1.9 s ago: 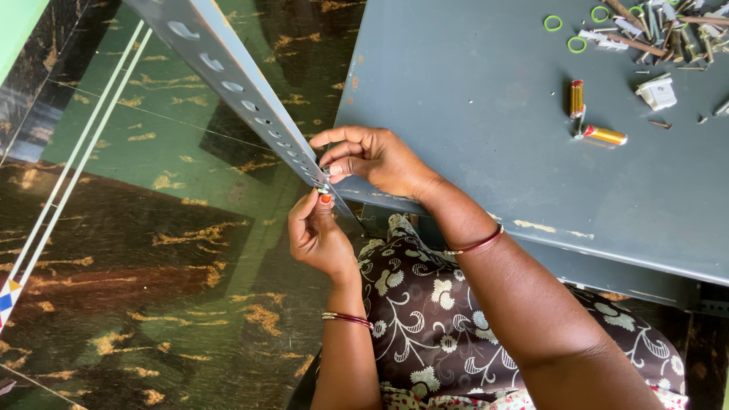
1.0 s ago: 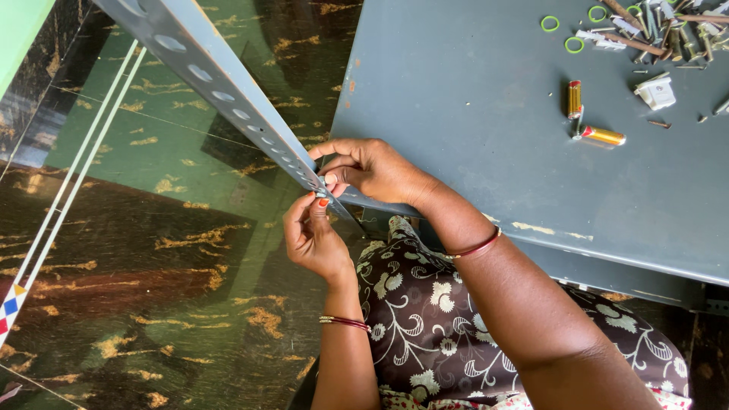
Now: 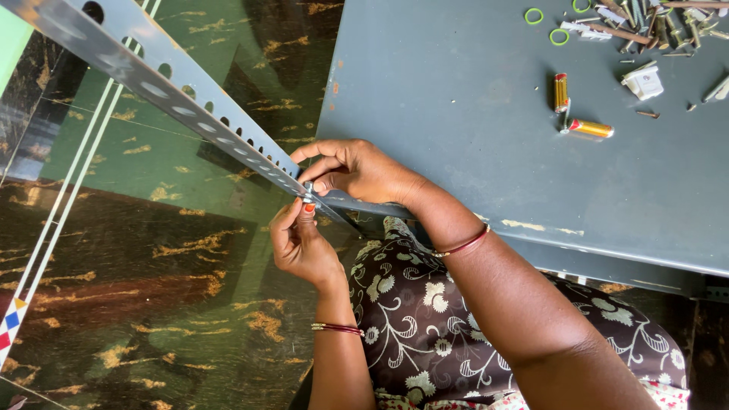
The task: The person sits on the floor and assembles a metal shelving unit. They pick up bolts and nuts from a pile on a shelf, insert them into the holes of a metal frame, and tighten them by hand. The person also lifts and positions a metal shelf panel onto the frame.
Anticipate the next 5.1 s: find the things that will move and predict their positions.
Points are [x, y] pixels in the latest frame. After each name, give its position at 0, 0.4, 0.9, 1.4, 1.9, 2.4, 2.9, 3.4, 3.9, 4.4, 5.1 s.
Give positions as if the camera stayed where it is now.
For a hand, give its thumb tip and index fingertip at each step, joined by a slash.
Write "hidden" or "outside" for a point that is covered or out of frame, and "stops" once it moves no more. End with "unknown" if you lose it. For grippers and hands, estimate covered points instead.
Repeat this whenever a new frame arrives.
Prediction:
right hand: [314, 187]/[288, 160] [309, 188]/[288, 160] [316, 184]/[287, 155] [311, 182]/[284, 146] [312, 186]/[286, 147] [310, 187]/[284, 148] [309, 186]/[287, 146] [310, 182]/[289, 146] [305, 185]/[291, 165] [310, 190]/[288, 155] [307, 170]/[295, 149]

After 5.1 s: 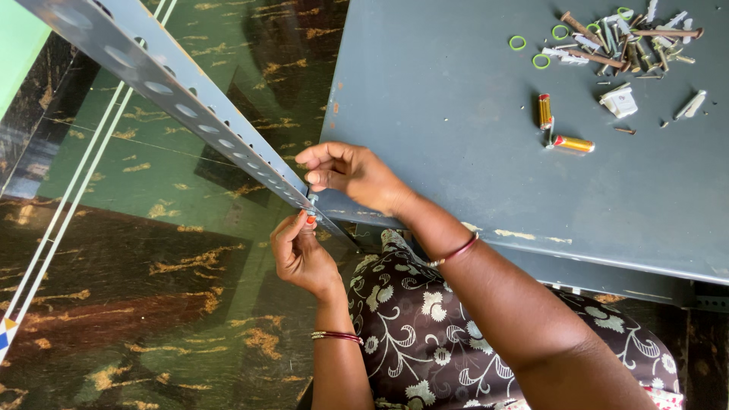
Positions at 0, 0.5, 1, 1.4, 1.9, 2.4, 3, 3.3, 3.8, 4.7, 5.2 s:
right hand: [310, 181]/[298, 162] [308, 197]/[313, 190] [311, 200]/[307, 199] [312, 203]/[316, 202] [324, 198]/[304, 198] [310, 195]/[312, 201] [321, 201]/[309, 200] [306, 198]/[316, 203] stops

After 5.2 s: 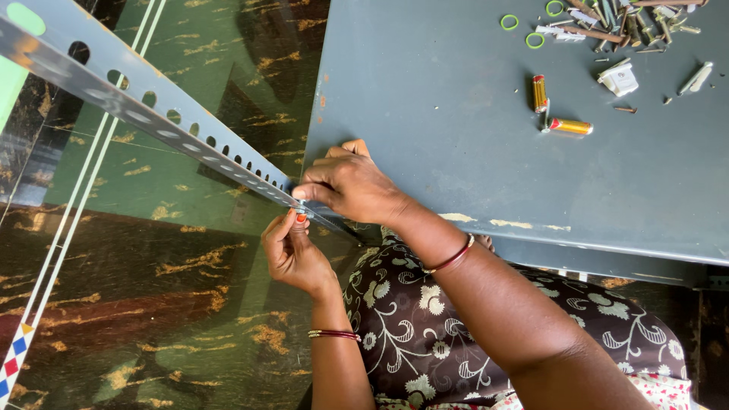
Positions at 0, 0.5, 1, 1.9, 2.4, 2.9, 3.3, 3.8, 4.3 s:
right hand: [299, 196]/[304, 198] [314, 199]/[306, 199] [328, 195]/[313, 194] [327, 200]/[298, 197] [331, 203]/[310, 207] [319, 201]/[306, 198] [301, 203]/[299, 198] stops

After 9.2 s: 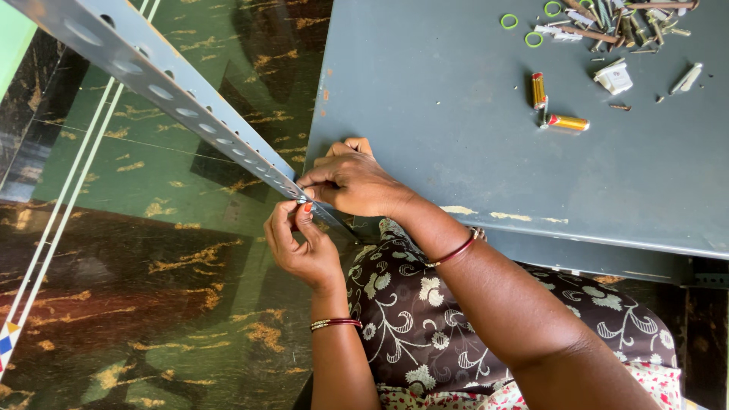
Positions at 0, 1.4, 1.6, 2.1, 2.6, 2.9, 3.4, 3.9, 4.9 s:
silver bolt with nut: [303, 199] [296, 202] [295, 201] [276, 199] stops
silver bolt with nut: hidden outside outside outside outside outside [610, 239] [422, 320] [447, 310]
left hand: [301, 204]/[294, 200] [299, 200]/[280, 193] [296, 200]/[277, 195] [267, 208]/[256, 198] [253, 205]/[246, 200] [258, 215]/[242, 200] [351, 232]/[318, 218] [452, 248]/[456, 232] [436, 243]/[441, 232]
right hand: [307, 198]/[300, 193] [299, 198]/[296, 197] [297, 201]/[293, 194] [661, 90]/[665, 76] outside outside [585, 186]/[574, 183] [480, 221]/[469, 217] [458, 251]/[457, 223]

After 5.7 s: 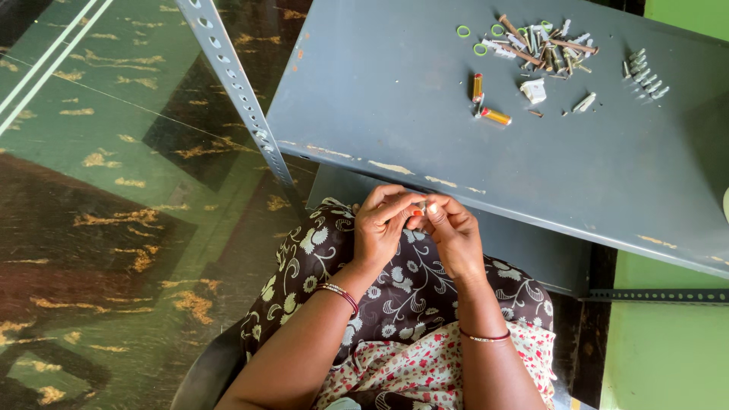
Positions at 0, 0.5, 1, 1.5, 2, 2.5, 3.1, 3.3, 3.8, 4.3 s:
silver bolt with nut: [423, 207] [423, 209] [422, 207] [425, 205] [422, 206] [423, 206] [424, 206] [423, 204] [414, 209] [408, 215]
left hand: [409, 204]/[418, 194] [411, 205]/[421, 195] [409, 204]/[417, 195] [411, 204]/[418, 193] [411, 204]/[419, 194] [411, 204]/[417, 194] [411, 204]/[418, 194] [412, 205]/[417, 193] [406, 214]/[408, 200] [402, 226]/[406, 216]
right hand: [433, 204]/[420, 200] [433, 205]/[422, 201] [430, 209]/[421, 200] [435, 208]/[421, 201] [433, 204]/[417, 202] [430, 208]/[418, 201] [427, 211]/[424, 199] [425, 212]/[425, 199] [418, 223]/[417, 208] [415, 240]/[413, 228]

